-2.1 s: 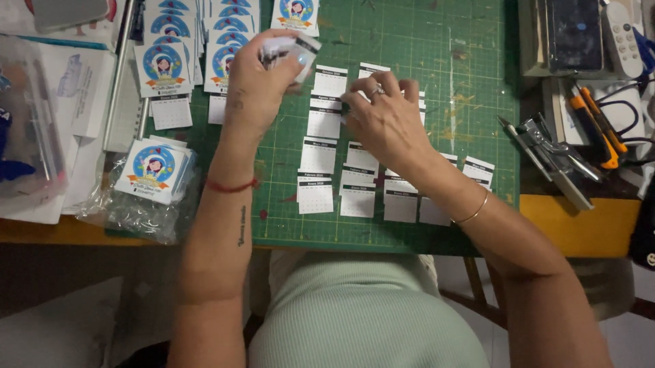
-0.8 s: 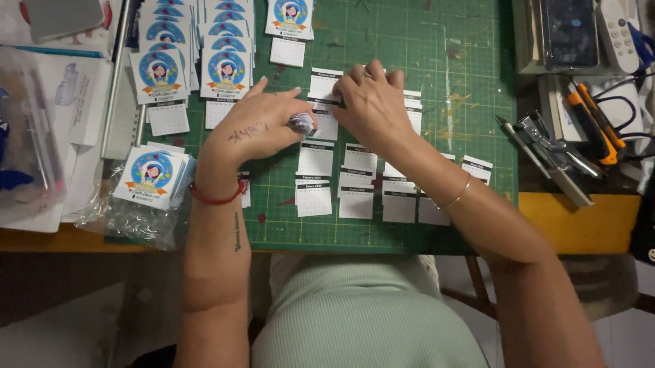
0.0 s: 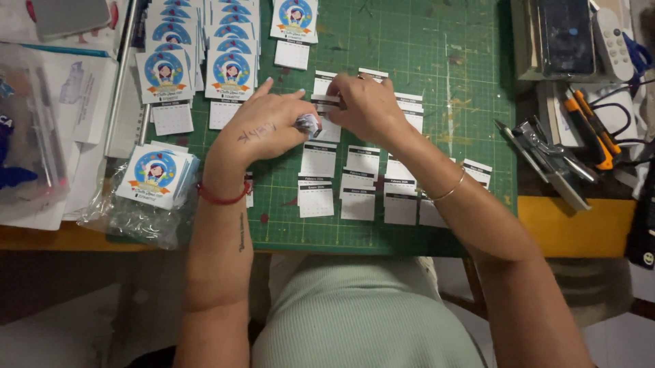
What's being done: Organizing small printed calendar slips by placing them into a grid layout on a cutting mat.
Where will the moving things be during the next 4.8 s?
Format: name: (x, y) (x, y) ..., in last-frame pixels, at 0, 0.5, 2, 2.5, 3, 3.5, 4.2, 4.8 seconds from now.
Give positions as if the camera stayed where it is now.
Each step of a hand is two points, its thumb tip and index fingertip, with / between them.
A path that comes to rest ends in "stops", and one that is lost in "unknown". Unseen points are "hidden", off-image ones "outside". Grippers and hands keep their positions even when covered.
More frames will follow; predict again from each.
stack of small calendar slips: (309, 125) (307, 121) (304, 74) (307, 78) (314, 83) (319, 81) (327, 88) (330, 87)
white calendar slip with black header: hidden hidden (370, 59) (391, 115) (370, 116) (375, 115) stops
left hand: (308, 134)/(320, 124) (307, 133)/(318, 121) (325, 68)/(326, 53) (329, 70)/(334, 59) (324, 81)/(335, 59) (331, 81)/(341, 60) (341, 89)/(350, 68) (342, 85)/(352, 69)
right hand: (334, 112)/(334, 98) (336, 101)/(339, 94) (397, 61)/(395, 61) (413, 105)/(410, 107) (386, 96)/(392, 100) (551, 65)/(566, 19) (594, 53)/(600, 13) (592, 60)/(622, 25)

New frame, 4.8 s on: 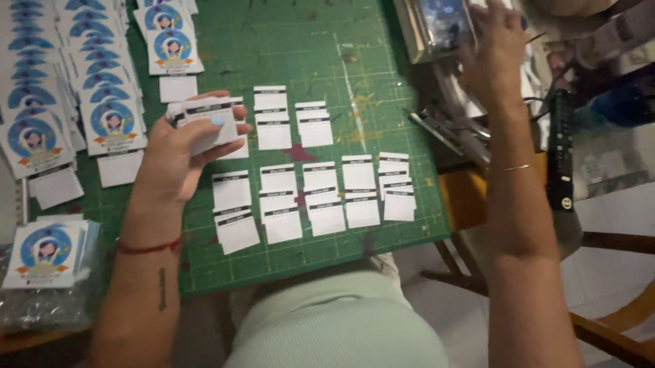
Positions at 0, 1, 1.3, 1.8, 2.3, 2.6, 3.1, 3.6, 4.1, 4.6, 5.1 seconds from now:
stack of small calendar slips: (208, 123) (202, 123) (202, 124) (216, 127) (228, 132) (231, 133) (230, 132) (213, 124) (222, 124) (223, 122) (215, 118)
white calendar slip with black header: hidden hidden hidden hidden (238, 130) (242, 133) (254, 128) (350, 110) (360, 123) (357, 118) (354, 99)
left hand: (218, 118)/(228, 99) (211, 120)/(223, 100) (215, 122)/(225, 99) (231, 125)/(237, 106) (247, 132)/(245, 115) (251, 135)/(248, 115) (251, 133)/(247, 115) (223, 123)/(234, 119) (231, 124)/(247, 126) (231, 121)/(241, 128) (225, 118)/(227, 121)
right hand: (467, 37)/(480, 2) (436, 51)/outside (427, 40)/outside (448, 55)/(474, 1) (272, 96)/(264, 87) (255, 102)/(269, 106) (263, 109)/(267, 108) (361, 97)/(361, 99) (372, 112)/(369, 112) (366, 106)/(366, 106) (364, 83)/(367, 85)

